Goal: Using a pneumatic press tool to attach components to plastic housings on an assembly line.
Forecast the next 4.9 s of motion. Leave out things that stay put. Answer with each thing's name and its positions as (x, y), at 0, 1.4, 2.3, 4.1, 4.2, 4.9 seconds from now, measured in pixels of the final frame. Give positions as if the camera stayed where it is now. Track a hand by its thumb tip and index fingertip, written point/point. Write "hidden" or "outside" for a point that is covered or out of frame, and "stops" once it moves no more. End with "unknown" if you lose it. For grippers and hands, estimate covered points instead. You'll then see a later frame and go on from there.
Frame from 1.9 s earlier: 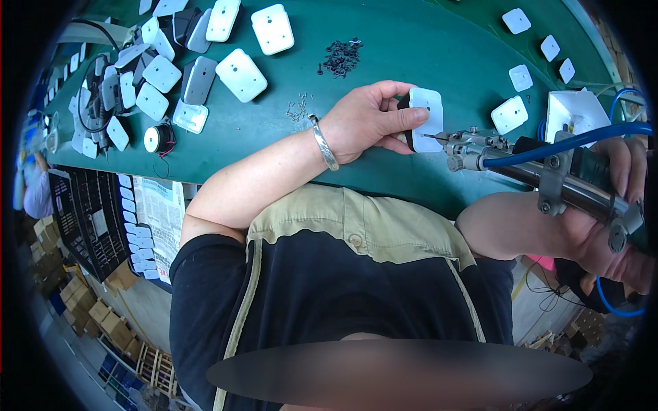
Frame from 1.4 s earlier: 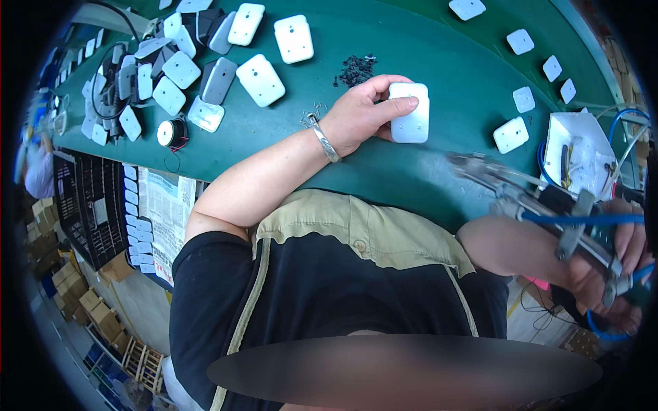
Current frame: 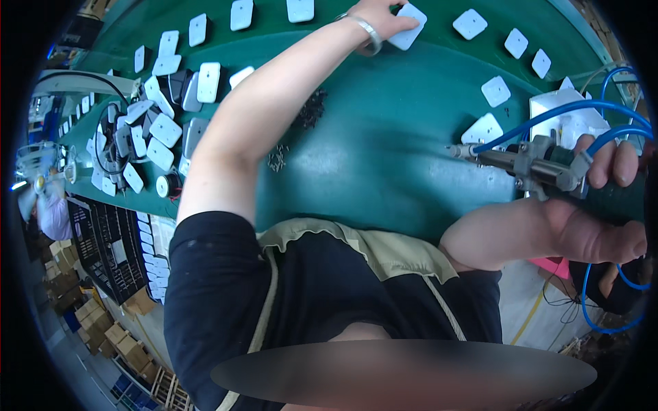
pneumatic screwdriver with blue hoses: (540, 167) (488, 190) (524, 193) hidden hidden (465, 212)
white-faced plastic housing: (406, 27) (383, 178) (366, 157) (375, 152) (378, 154) (386, 166)
left hand: (418, 26)/(406, 11) (398, 176)/(396, 157) (379, 156)/(382, 133) (379, 149)/(385, 127) (380, 152)/(386, 129) (386, 159)/(393, 139)

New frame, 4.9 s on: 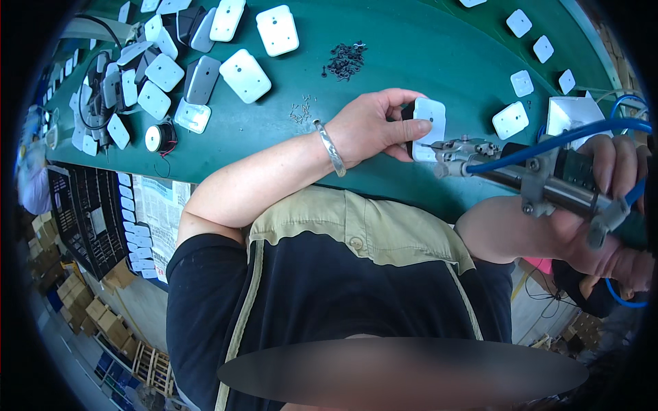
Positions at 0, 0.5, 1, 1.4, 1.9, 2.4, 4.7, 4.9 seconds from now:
pneumatic screwdriver with blue hoses: (540, 183) (555, 213) (565, 180) (559, 171) (558, 174) (561, 168) (561, 181) (560, 186)
white-faced plastic housing: (428, 129) (407, 94) outside outside stops
white-faced plastic housing: (278, 30) (278, 30) (278, 30) (278, 30) (288, 32) (400, 202) (408, 133) (412, 130)
left hand: (433, 121)/(435, 104) (418, 76)/(419, 60) outside (287, 13)/outside (298, 23)/(294, 6) (411, 201)/(419, 180) (416, 131)/(422, 109) (419, 128)/(424, 106)

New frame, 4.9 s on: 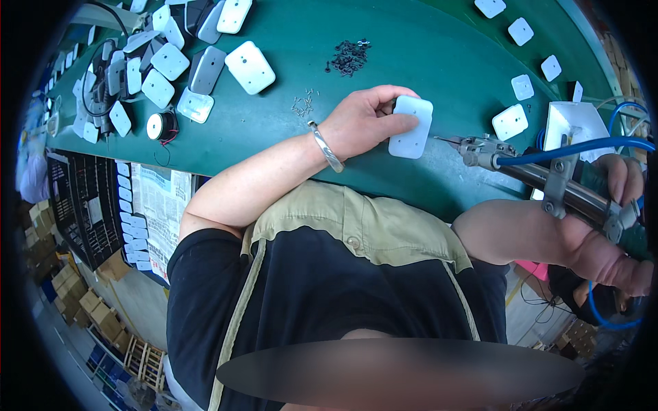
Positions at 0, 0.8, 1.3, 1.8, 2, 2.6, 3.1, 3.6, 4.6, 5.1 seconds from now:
pneumatic screwdriver with blue hoses: (555, 180) (534, 182) (557, 185) (546, 185) (533, 190) (550, 225) (574, 174) (574, 156) (561, 157) (558, 157)
white-faced plastic housing: (410, 127) (415, 127) (415, 118) (422, 125) (420, 132) (397, 81) outside outside stops
white-faced plastic housing: outside outside outside outside outside outside outside outside (422, 110) (415, 130)
left hand: (418, 126)/(423, 104) (416, 123)/(420, 104) (420, 119)/(420, 97) (426, 125)/(425, 103) (423, 128)/(423, 108) (403, 74)/(403, 55) outside outside (424, 99)/(422, 84) (418, 136)/(423, 110)

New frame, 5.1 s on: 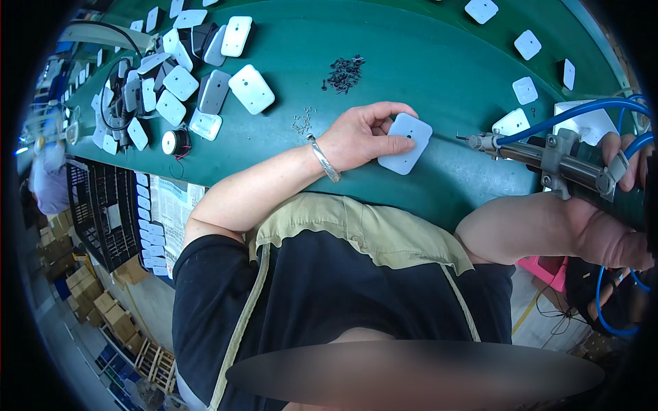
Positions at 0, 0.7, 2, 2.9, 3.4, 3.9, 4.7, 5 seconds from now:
pneumatic screwdriver with blue hoses: (553, 162) (563, 168) (578, 172) hidden hidden hidden hidden hidden
white-faced plastic housing: (405, 143) (404, 133) (483, 97) stops
white-faced plastic housing: hidden hidden outside (426, 133) (432, 147) (433, 145) (405, 134) (399, 129)
left hand: (414, 148)/(421, 122) (416, 132)/(422, 115) outside (427, 143)/(437, 109) (427, 163)/(448, 127) (427, 164)/(449, 128) (410, 139)/(409, 105) (422, 162)/(445, 143)

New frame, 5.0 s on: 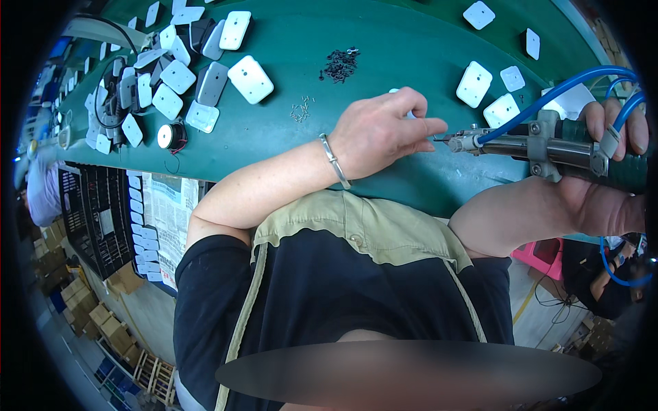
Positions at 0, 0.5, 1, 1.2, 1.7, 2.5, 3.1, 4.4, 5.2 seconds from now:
pneumatic screwdriver with blue hoses: hidden hidden hidden (551, 180) (545, 180) (545, 176) (540, 143) hidden (537, 157)
white-faced plastic housing: (403, 101) (403, 101) (403, 101) (403, 101) (403, 101) (403, 101) (414, 131) (386, 116) (408, 116)
left hand: (418, 143)/(440, 123) (423, 144)/(425, 143) (429, 147)/(434, 151) (431, 150)/(436, 156) (424, 160)/(437, 152) (394, 115)/(385, 69) (418, 138)/(417, 112) (394, 112)/(397, 96) (408, 115)/(414, 100)

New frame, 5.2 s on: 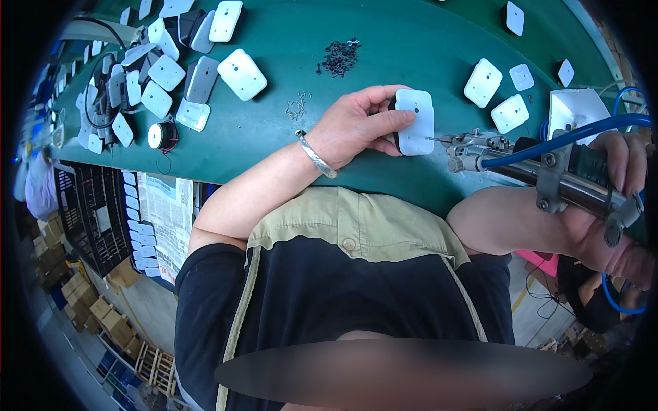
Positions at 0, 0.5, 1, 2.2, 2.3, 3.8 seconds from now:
pneumatic screwdriver with blue hoses: (550, 177) (560, 163) (547, 171) (563, 187) (564, 180) (557, 160)
white-faced plastic housing: (414, 122) (390, 108) (417, 122) outside outside hidden
white-faced plastic housing: outside outside outside outside outside (421, 143)
left hand: (413, 116)/(419, 98) (396, 110)/(397, 85) (419, 118)/(420, 99) outside outside (430, 146)/(427, 123)
right hand: (619, 218)/(631, 193) (603, 241)/(633, 200) (595, 246)/(626, 199) unknown

